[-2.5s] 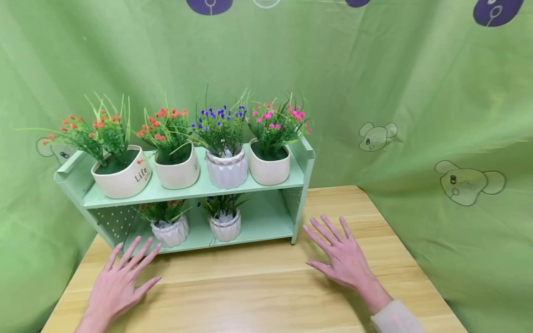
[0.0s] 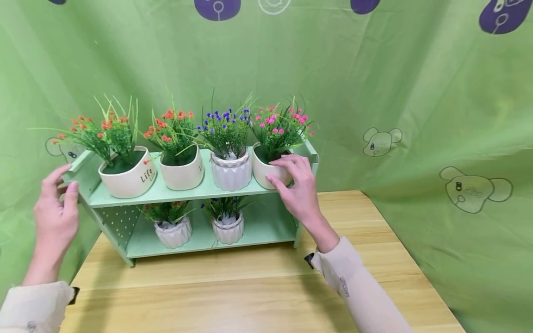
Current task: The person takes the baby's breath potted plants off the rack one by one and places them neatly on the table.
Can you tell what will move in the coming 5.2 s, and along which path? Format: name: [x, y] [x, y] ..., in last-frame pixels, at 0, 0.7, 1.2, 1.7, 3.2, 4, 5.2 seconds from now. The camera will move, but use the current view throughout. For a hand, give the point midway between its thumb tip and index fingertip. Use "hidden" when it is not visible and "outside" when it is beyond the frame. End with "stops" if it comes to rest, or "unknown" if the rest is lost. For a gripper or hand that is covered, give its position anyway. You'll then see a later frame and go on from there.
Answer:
pink flower plant in smooth white pot: [274, 152] [282, 156] [300, 176] [310, 213] [344, 195] [323, 210] [323, 213]
right hand: [282, 170] [292, 177] [313, 203] [323, 241] [353, 212] [334, 220] [330, 223]

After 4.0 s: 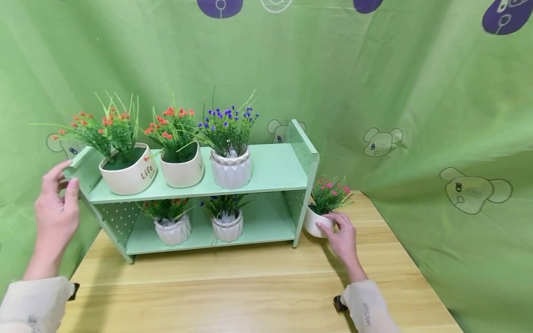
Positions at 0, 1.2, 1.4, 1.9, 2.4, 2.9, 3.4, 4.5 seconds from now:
right hand: [333, 219] [329, 222] [328, 223] [327, 225] [334, 220] [306, 195] [252, 164] [252, 165]

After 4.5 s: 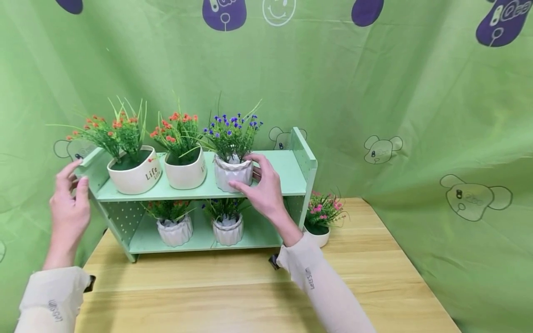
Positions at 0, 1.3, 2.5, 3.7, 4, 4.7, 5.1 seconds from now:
purple flower plant in ribbed white pot: [232, 155] [259, 210] [295, 233] [366, 216] [363, 214] [355, 217] [354, 219]
right hand: [251, 169] [279, 226] [313, 248] [378, 229] [374, 225] [366, 227] [364, 229]

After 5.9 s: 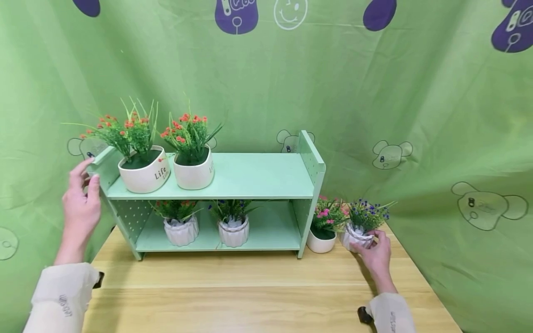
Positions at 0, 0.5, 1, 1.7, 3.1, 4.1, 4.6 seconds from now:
orange flower plant in small white pot: [192, 153] [192, 153] [192, 153] [192, 153] [193, 158] [231, 191] [246, 220]
right hand: [372, 238] [373, 237] [376, 213] [247, 169] [216, 177] [259, 211] [274, 239]

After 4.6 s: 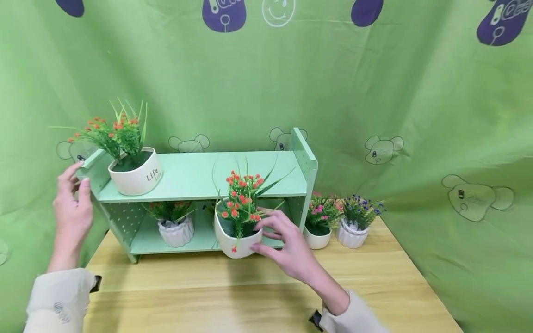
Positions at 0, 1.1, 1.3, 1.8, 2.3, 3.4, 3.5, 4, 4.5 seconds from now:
orange flower plant in small white pot: [240, 219] [274, 255] [285, 255] [317, 256] [335, 252] [327, 266] stops
right hand: [267, 237] [297, 272] [308, 273] [338, 273] [354, 270] [349, 281] [349, 281] [349, 281] [352, 275]

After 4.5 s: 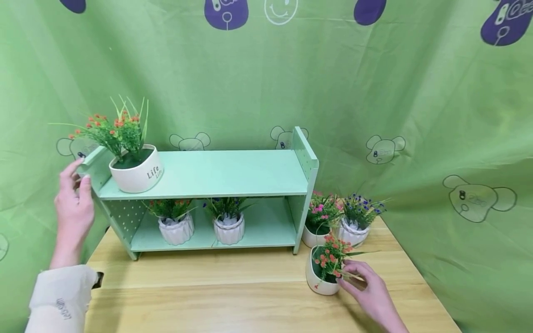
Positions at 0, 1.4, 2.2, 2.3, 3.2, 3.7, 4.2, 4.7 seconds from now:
orange flower plant in white 'Life' pot: [132, 154] [132, 154] [130, 157] [130, 157] [141, 164] [159, 169] [183, 170] [235, 164]
right hand: [351, 275] [192, 174] [154, 178] [155, 178] [170, 185] [185, 191] [212, 193] [260, 190]

